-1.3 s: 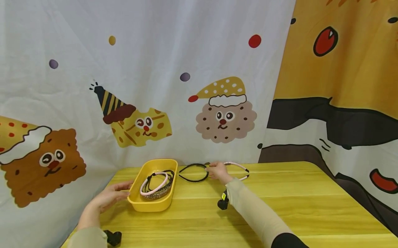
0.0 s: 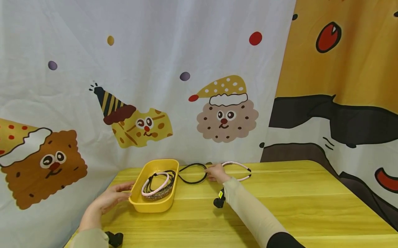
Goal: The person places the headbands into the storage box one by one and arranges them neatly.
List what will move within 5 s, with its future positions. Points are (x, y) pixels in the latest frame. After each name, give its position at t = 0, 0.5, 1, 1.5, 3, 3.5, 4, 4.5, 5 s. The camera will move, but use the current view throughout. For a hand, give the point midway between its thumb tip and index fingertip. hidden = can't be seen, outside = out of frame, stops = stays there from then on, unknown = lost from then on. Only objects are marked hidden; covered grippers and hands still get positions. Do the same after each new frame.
black toothed headband: (193, 174) (192, 174) (192, 174) (195, 171) (206, 171) (206, 170) (203, 170) (200, 170) (195, 171)
right hand: (207, 170) (205, 171) (205, 171) (209, 170) (221, 168) (221, 165) (218, 165) (216, 165) (211, 166)

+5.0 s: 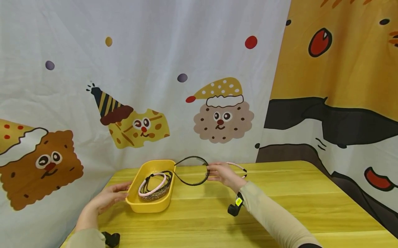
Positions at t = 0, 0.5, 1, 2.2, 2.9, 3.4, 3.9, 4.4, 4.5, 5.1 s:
black toothed headband: (192, 171) (185, 170) (180, 172) (172, 172) (170, 173) (166, 174) (161, 173) (159, 173) stops
right hand: (208, 167) (202, 168) (197, 170) (189, 170) (186, 172) (183, 173) (178, 173) (174, 173) stops

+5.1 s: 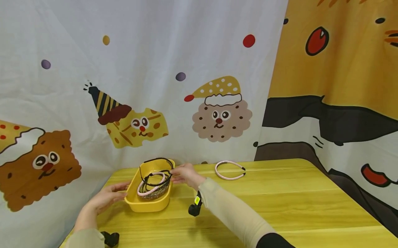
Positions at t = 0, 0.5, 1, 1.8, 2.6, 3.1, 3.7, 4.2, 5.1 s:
black toothed headband: (157, 172) (156, 172) (154, 175) (154, 182) stops
right hand: (170, 172) (169, 174) (167, 177) (169, 178) (199, 168) (211, 168) (220, 167) (219, 167) (217, 170)

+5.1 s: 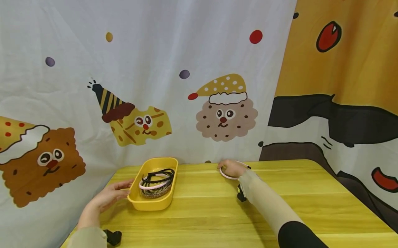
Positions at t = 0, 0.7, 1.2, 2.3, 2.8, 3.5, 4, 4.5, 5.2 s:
pink headband with black tips: (234, 170) (236, 181) (232, 187) (224, 185) (222, 183) (220, 181) (220, 179) (219, 178) (214, 175)
right hand: (221, 170) (227, 173) (231, 174) (233, 172) (233, 172) (233, 172) (233, 169) (231, 168) (228, 167)

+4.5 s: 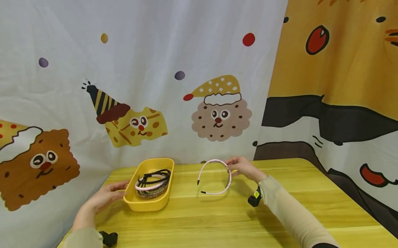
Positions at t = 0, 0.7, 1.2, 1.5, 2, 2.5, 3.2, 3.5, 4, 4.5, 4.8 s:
pink headband with black tips: (215, 177) (209, 175) (209, 180) (210, 182) (205, 179) (198, 176) (191, 173) (189, 172) (183, 169) (175, 167) (171, 166)
right hand: (227, 167) (223, 166) (219, 168) (218, 170) (216, 168) (210, 166) (204, 162) (201, 162) (196, 160) (190, 158) (186, 157)

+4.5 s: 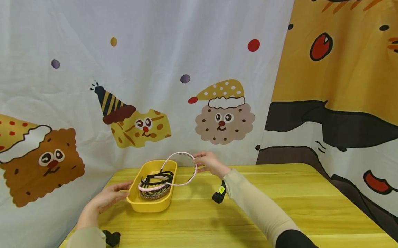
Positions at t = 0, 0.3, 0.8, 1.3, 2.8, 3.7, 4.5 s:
pink headband with black tips: (178, 169) (174, 167) (170, 166) (165, 168) (158, 169) (159, 176) (160, 175)
right hand: (193, 160) (189, 159) (185, 160) (180, 162) (172, 166) (174, 170) (191, 171)

